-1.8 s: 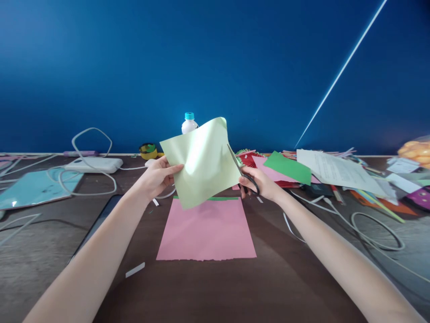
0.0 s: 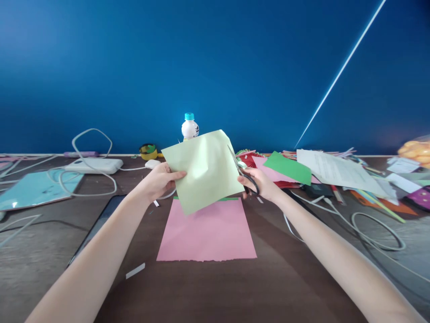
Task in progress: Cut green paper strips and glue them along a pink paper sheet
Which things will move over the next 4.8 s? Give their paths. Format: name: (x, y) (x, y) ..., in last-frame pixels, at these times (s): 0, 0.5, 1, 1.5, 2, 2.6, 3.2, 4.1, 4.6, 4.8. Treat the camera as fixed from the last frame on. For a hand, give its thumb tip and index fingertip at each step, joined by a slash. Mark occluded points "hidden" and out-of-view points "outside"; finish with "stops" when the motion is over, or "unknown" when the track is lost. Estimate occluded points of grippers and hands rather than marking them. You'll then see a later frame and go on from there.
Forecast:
light green paper sheet: (204, 170) (208, 173) (209, 176) (213, 182) (213, 184) (215, 184) (210, 185) (170, 140) (202, 135) (244, 148)
black-handled scissors: (242, 172) (244, 170) (244, 169) (244, 169) (244, 168) (245, 168) (245, 168) (227, 219) stops
light green paper strip: hidden hidden hidden hidden hidden (248, 161) (251, 157) (231, 190) (226, 197) (226, 201)
left hand: (191, 172)/(191, 163) (193, 176)/(194, 168) (195, 178)/(195, 171) (200, 184)/(200, 176) (199, 186)/(200, 179) (200, 186)/(201, 179) (199, 186)/(200, 179) (168, 153)/(166, 142) (187, 156)/(191, 150) (224, 164)/(235, 153)
right hand: (234, 179)/(237, 181) (235, 177)/(239, 181) (234, 176)/(237, 179) (237, 173)/(241, 177) (237, 175)/(245, 179) (236, 176)/(239, 177) (237, 177)/(245, 179) (250, 237)/(223, 209) (237, 191)/(231, 191) (242, 193)/(240, 196)

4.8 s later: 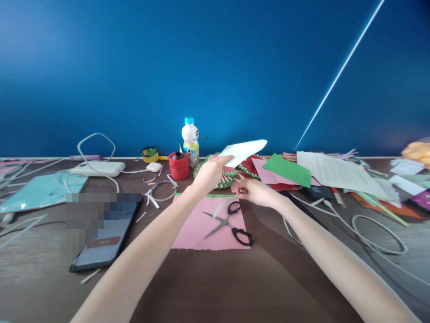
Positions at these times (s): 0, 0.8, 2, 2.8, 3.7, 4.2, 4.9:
light green paper sheet: (241, 152) (231, 173) stops
light green paper strip: (224, 204) (238, 226) (209, 211) stops
thin tape roll: (162, 190) (162, 190) (195, 187) (201, 204) (201, 203) (201, 207) (199, 210)
left hand: (222, 167)/(233, 157) (193, 213)/(206, 203) (188, 198)/(187, 200) (204, 224)/(210, 232) (202, 221)/(209, 224) (205, 227)/(212, 221) (206, 233)/(211, 203)
right hand: (239, 195)/(238, 198) (257, 217)/(256, 218) (218, 194)/(211, 185) (206, 220)/(208, 184) (207, 226)/(210, 202) (204, 227)/(201, 204) (203, 227)/(198, 203)

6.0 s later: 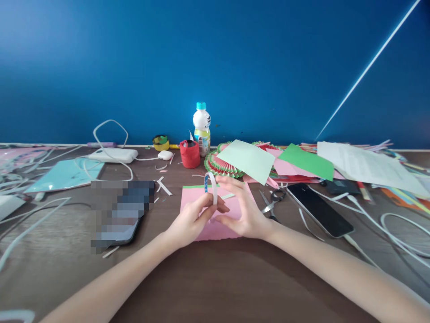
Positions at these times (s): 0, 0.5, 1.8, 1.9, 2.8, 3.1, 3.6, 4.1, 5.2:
thin tape roll: (211, 190) (209, 192) (212, 173) (217, 174) (220, 166) (219, 167) (184, 169) (183, 174) (181, 174)
piece of double-sided tape: hidden hidden (203, 212) (203, 212) (203, 212) (203, 212) (208, 214) (213, 200) (230, 190)
left hand: (217, 206)/(223, 209) (217, 207)/(219, 213) (211, 186)/(220, 184) (211, 181)/(222, 176) (220, 164)/(220, 175) (215, 160)/(218, 169) (187, 172)/(190, 175) (187, 174)/(190, 175) (233, 184)/(230, 191)
right hand: (216, 217)/(219, 185) (222, 207)/(221, 202) (239, 172)/(242, 177) (244, 167)/(247, 171) (247, 160)/(247, 163) (249, 170)/(249, 172) (205, 222)/(198, 198) (220, 203)/(210, 190) (234, 185)/(235, 182)

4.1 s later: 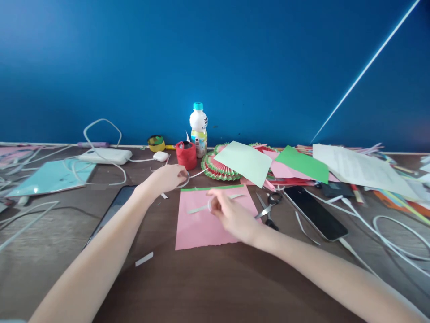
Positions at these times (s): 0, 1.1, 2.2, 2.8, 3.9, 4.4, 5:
piece of double-sided tape: (210, 205) (228, 196) (225, 193) (228, 200) (231, 196) (228, 186) (224, 183)
left hand: (184, 177)/(186, 178) (231, 190)/(228, 197) (223, 181)/(226, 187) (227, 186)/(226, 196) (229, 182)/(228, 190) (227, 178)/(225, 187) (217, 168)/(216, 176)
right hand: (217, 208)/(207, 195) (232, 191)/(233, 188) (232, 186)/(230, 193) (235, 189)/(233, 200) (233, 185)/(235, 190) (237, 189)/(235, 194) (234, 191)/(233, 196)

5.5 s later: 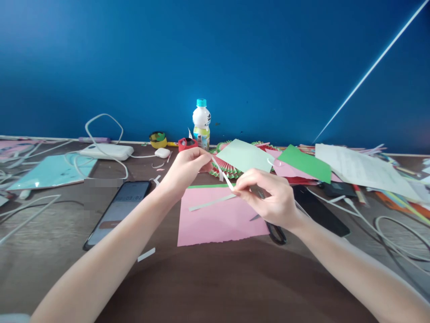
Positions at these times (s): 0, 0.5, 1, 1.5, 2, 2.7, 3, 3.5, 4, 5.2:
light green paper strip: (216, 201) (216, 201) (216, 201) (216, 201) (209, 204) (208, 204) stops
piece of double-sided tape: (226, 179) (229, 194) (221, 184) (215, 189) (207, 202) (205, 204) (205, 204) (205, 204) (204, 205) (200, 207)
left hand: (212, 157)/(211, 165) (190, 147)/(191, 151) (219, 184)/(226, 161) (207, 197)/(217, 162) (194, 204)/(211, 166) (193, 208)/(208, 169) (193, 209)/(207, 170) (194, 209)/(208, 172) (197, 211)/(206, 172) (198, 213)/(203, 168)
right hand: (237, 190)/(237, 195) (236, 196)/(238, 200) (231, 177)/(229, 177) (220, 186)/(227, 188) (214, 198)/(218, 201) (213, 201)/(216, 204) (213, 201)/(216, 204) (214, 201)/(216, 204) (215, 201)/(218, 204) (212, 201)/(215, 199)

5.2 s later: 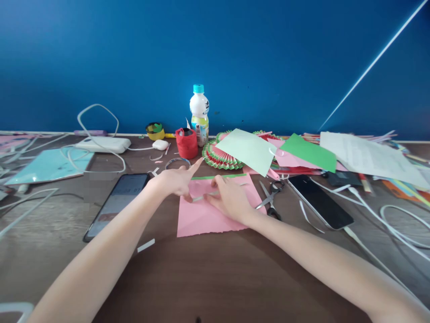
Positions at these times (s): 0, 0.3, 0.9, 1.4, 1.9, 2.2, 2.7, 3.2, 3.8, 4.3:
light green paper strip: (204, 197) (208, 195) (212, 192) (212, 192) (212, 192) (212, 192) (212, 192) (212, 192) (214, 203) (214, 205)
piece of double-sided tape: (199, 198) (201, 197) (216, 157) (215, 152) (208, 144) (223, 151) (229, 157) (226, 164) (224, 187) (222, 197)
right hand: (211, 193)/(214, 190) (218, 192)/(214, 192) (232, 160)/(228, 152) (232, 156)/(236, 158) (288, 138)/(278, 135) (236, 163)/(227, 157) (231, 168)/(225, 163) (232, 168)/(236, 177) (230, 187)/(237, 193) (225, 198)/(233, 202)

